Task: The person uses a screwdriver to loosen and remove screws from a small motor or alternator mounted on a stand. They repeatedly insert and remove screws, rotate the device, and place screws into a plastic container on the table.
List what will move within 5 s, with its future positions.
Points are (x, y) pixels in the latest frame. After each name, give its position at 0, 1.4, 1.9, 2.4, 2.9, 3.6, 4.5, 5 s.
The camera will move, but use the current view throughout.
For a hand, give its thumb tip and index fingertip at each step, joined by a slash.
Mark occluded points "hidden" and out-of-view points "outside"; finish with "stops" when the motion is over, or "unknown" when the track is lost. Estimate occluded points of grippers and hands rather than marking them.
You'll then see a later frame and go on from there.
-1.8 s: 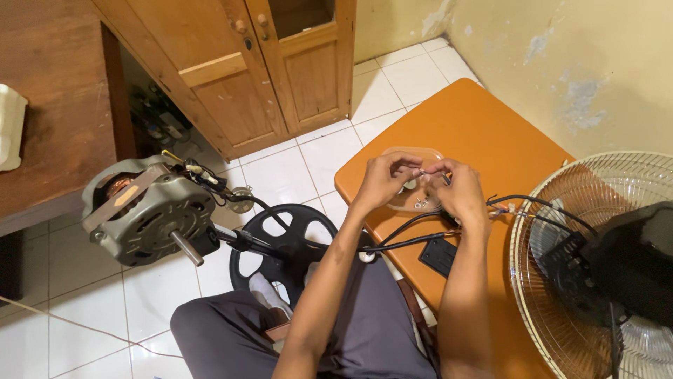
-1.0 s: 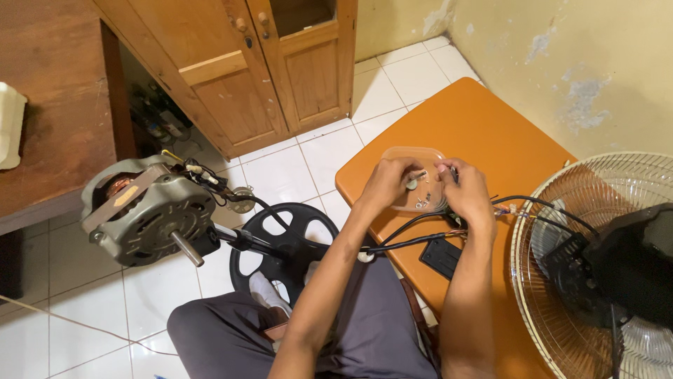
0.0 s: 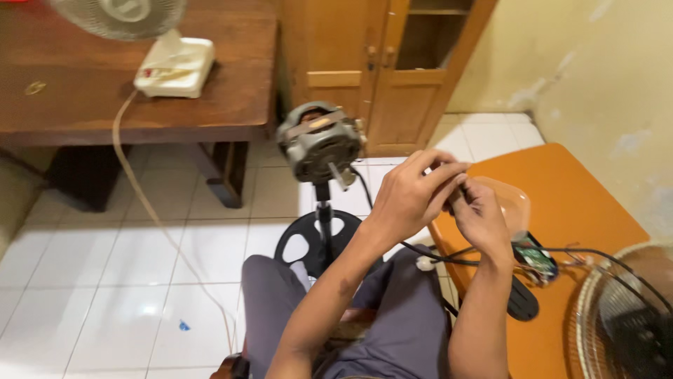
grey metal fan motor: (320, 143) (263, 151) (258, 148) (272, 151) (270, 159) stops
black-handled screwdriver: (454, 197) (264, 117) (228, 106) (222, 125) (213, 155) (216, 147) stops
left hand: (459, 181)/(462, 166) (272, 139)/(260, 104) (232, 131)/(217, 94) (224, 140)/(221, 111) (214, 162)/(216, 148) (221, 156)/(219, 137) stops
right hand: (448, 182)/(442, 194) (267, 100)/(271, 105) (269, 85)/(276, 77) (260, 112)/(254, 104) (275, 98)/(259, 114) (278, 110)/(261, 117) stops

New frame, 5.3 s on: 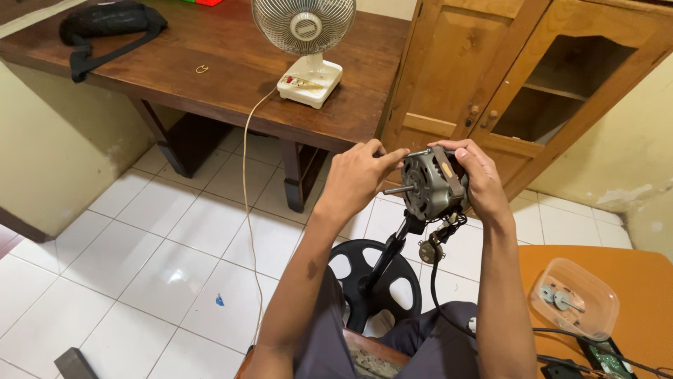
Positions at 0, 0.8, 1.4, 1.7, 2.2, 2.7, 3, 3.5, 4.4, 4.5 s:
left hand: (401, 166)/(407, 152) (389, 168)/(391, 148) (393, 162)/(395, 142) (395, 163)/(397, 143) (399, 165)/(394, 160) (396, 155)/(385, 155) (392, 165)/(386, 148) (392, 153)/(386, 148) stops

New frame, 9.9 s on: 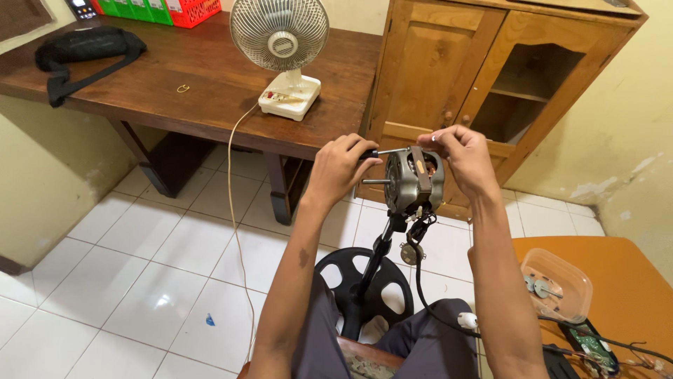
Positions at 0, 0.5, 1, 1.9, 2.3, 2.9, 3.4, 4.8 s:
black-handled screwdriver: (373, 153) (374, 152) hidden hidden hidden hidden hidden (475, 243)
long silver screw: hidden hidden (403, 145) (404, 147) (399, 147) (387, 146) (465, 170) (572, 260)
small metal nut: (433, 138) (426, 138) (425, 139) (423, 138) (423, 136) (428, 135) (476, 167) (578, 264)
left hand: (381, 160)/(374, 148) (381, 161)/(382, 145) (384, 161)/(400, 142) (385, 158)/(399, 145) (375, 160)/(392, 146) (363, 161)/(382, 141) (432, 184)/(457, 165) (565, 261)/(567, 252)
right hand: (440, 132)/(431, 137) (427, 141)/(427, 135) (428, 142)/(425, 137) (427, 139)/(422, 136) (425, 137)/(421, 134) (431, 136)/(427, 130) (478, 167)/(477, 159) (588, 264)/(578, 260)

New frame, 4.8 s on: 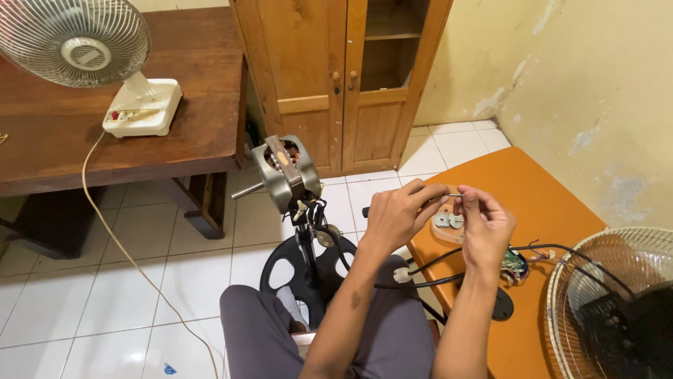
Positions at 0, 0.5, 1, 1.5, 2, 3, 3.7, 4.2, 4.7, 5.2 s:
black-handled screwdriver: (366, 212) (362, 213) (362, 214) (361, 213) (363, 212) (367, 212) (365, 208) (372, 205) (389, 206) hidden
long silver screw: (453, 195) (446, 195) (447, 194) (444, 193) (448, 196) (453, 200) (450, 195) (457, 198) (472, 205) (466, 200)
small metal nut: (462, 195) (454, 195) (456, 195) (453, 193) (455, 197) (461, 200) (458, 196) (463, 198) (482, 208) (475, 203)
left hand: (444, 200)/(445, 190) (437, 200)/(437, 191) (436, 200)/(435, 192) (436, 200)/(436, 190) (439, 201)/(437, 191) (442, 205)/(442, 195) (441, 199)/(440, 191) (446, 201)/(447, 191) (460, 204)/(456, 198) (450, 209)/(458, 197)
right hand: (468, 192)/(461, 190) (460, 192)/(456, 188) (460, 194)/(465, 186) (457, 195)/(456, 187) (455, 203)/(458, 193) (466, 199)/(459, 200) (479, 198)/(458, 194) (465, 203)/(462, 193) (487, 210)/(485, 209) (477, 219)/(479, 209)

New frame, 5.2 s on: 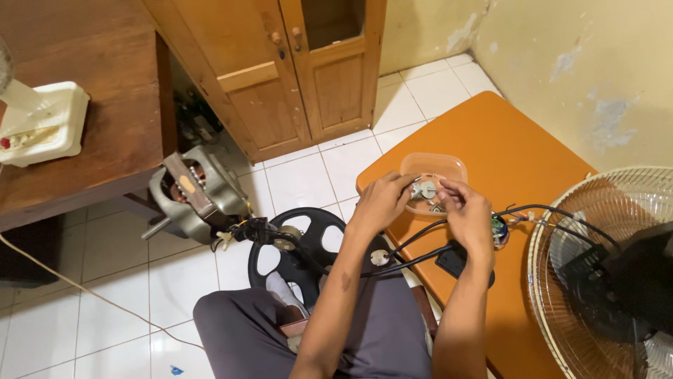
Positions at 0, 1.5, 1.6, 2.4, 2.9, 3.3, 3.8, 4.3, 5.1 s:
grey metal fan motor: (200, 196) (228, 186) (220, 183) (196, 187) (189, 193) (195, 191) (212, 186) (239, 173) (242, 171)
black-handled screwdriver: hidden (262, 179) (250, 180) (237, 168) (247, 177) (278, 199) (279, 204) (307, 195) (309, 238)
left hand: (409, 189)/(417, 174) (207, 145)/(220, 130) (201, 145)/(221, 138) (176, 176)/(150, 160) (165, 210)/(144, 162) (165, 209)/(154, 159) (181, 206)/(175, 153) (218, 185)/(204, 139) (216, 208)/(204, 156)
right hand: (441, 193)/(442, 181) (216, 218)/(246, 170) (199, 225)/(237, 170) (220, 200)/(220, 156) (231, 195)/(246, 159) (269, 215)/(278, 190) (270, 219)/(280, 191) (300, 209)/(308, 184) (304, 251)/(308, 231)

